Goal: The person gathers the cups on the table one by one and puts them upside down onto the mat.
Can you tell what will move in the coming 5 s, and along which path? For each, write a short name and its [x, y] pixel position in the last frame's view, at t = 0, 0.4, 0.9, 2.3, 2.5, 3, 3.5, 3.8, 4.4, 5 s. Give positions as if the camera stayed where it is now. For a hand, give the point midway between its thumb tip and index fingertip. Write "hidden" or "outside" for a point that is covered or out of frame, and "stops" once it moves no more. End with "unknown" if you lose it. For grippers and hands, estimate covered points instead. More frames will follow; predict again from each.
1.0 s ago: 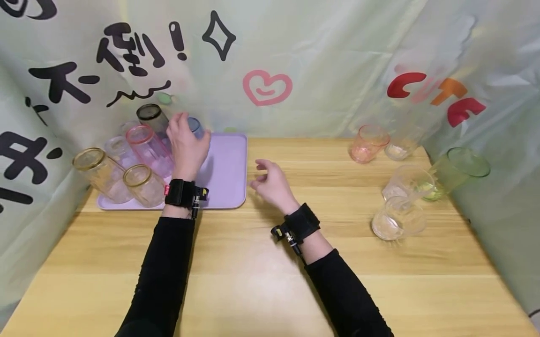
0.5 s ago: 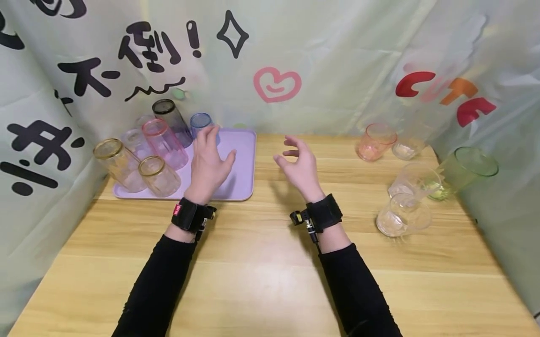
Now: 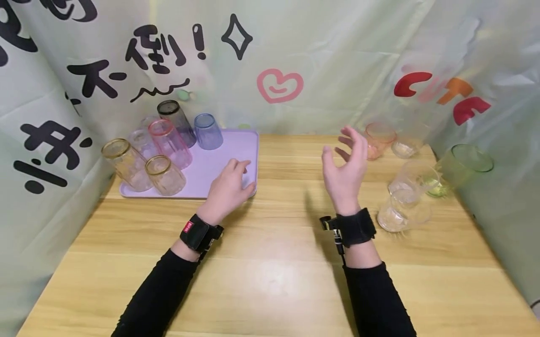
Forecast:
short clear faceted glass: [402, 213] [402, 213] [402, 213] [395, 204] [387, 193] [335, 159] [302, 145] [286, 143] [267, 132] [223, 117]
left hand: [255, 172] [261, 193] [258, 194] [257, 193] [258, 192] [257, 191] [257, 192] [262, 162] [274, 135] [230, 118]
right hand: [340, 138] [397, 151] [431, 188] [403, 202] [397, 192] [350, 152] [316, 137] [304, 134] [288, 129] [257, 153]

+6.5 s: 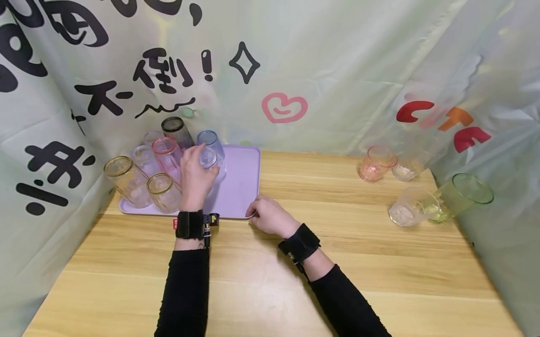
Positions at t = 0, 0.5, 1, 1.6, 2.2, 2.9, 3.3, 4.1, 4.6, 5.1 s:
left hand: [214, 156] [212, 159] [211, 159] [213, 151] [244, 163] [256, 189] [258, 191] [265, 192] stops
right hand: [254, 219] [252, 219] [250, 220] [258, 199] [311, 154] [369, 149] [388, 159] [391, 161] [388, 160] [383, 160]

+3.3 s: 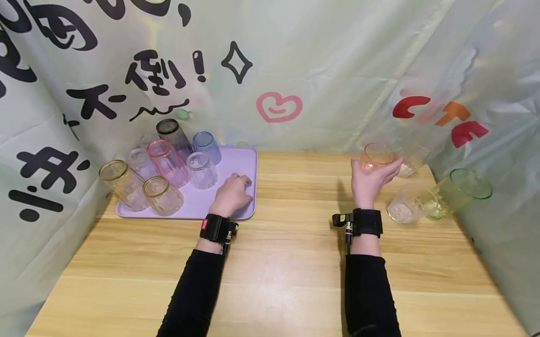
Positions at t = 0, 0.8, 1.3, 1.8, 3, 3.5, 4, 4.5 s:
short pink glass: [376, 159] [377, 158] [377, 160] [370, 163] [304, 146] [282, 151] [278, 154] [273, 155]
left hand: [255, 191] [261, 192] [260, 193] [261, 193] [264, 179] [276, 159] stops
right hand: [385, 157] [388, 158] [385, 157] [379, 158] [320, 144] [298, 148] [290, 152] [290, 151]

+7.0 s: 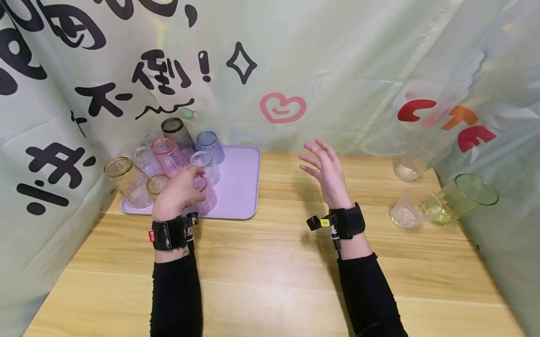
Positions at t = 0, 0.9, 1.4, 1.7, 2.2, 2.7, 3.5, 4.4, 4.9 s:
clear ribbed glass: [413, 209] [413, 209] [413, 209] [413, 209] [413, 209] [415, 210] [409, 209] [363, 182] [331, 179]
left hand: [205, 185] [230, 159] [253, 172] [262, 185] [263, 199] [263, 199] [264, 198] [280, 170] [294, 176]
right hand: [321, 143] [376, 145] [446, 177] [449, 196] [429, 206] [424, 211] [414, 204] [373, 180] [341, 179]

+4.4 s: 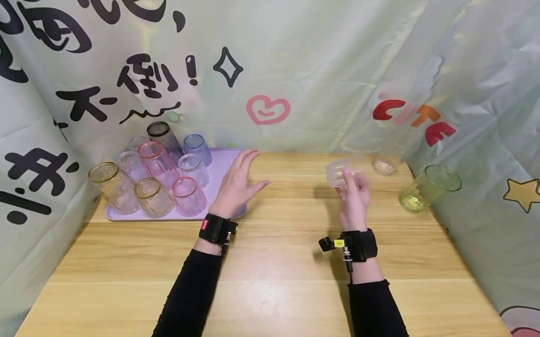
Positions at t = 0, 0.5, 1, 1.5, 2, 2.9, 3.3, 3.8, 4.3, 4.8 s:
clear ribbed glass: [346, 172] [318, 171] [293, 177] [288, 177] [279, 163] [243, 147] [223, 141] [227, 141] [229, 147] [229, 148]
left hand: [268, 168] [282, 173] [289, 180] [289, 181] [277, 168] [242, 149] [231, 137] [233, 132] [236, 141] [234, 141]
right hand: [354, 174] [325, 174] [301, 180] [297, 180] [303, 170] [249, 196] stops

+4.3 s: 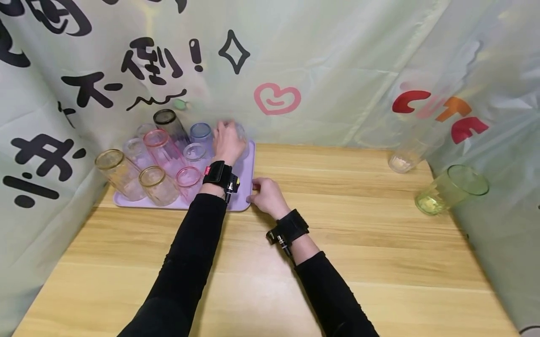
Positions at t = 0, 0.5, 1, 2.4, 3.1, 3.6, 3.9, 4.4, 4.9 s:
left hand: [243, 132] [241, 132] [243, 132] [255, 184] stops
right hand: [253, 191] [253, 191] [265, 181] [335, 132] [410, 132] [434, 143] [434, 146] [428, 145] [415, 146]

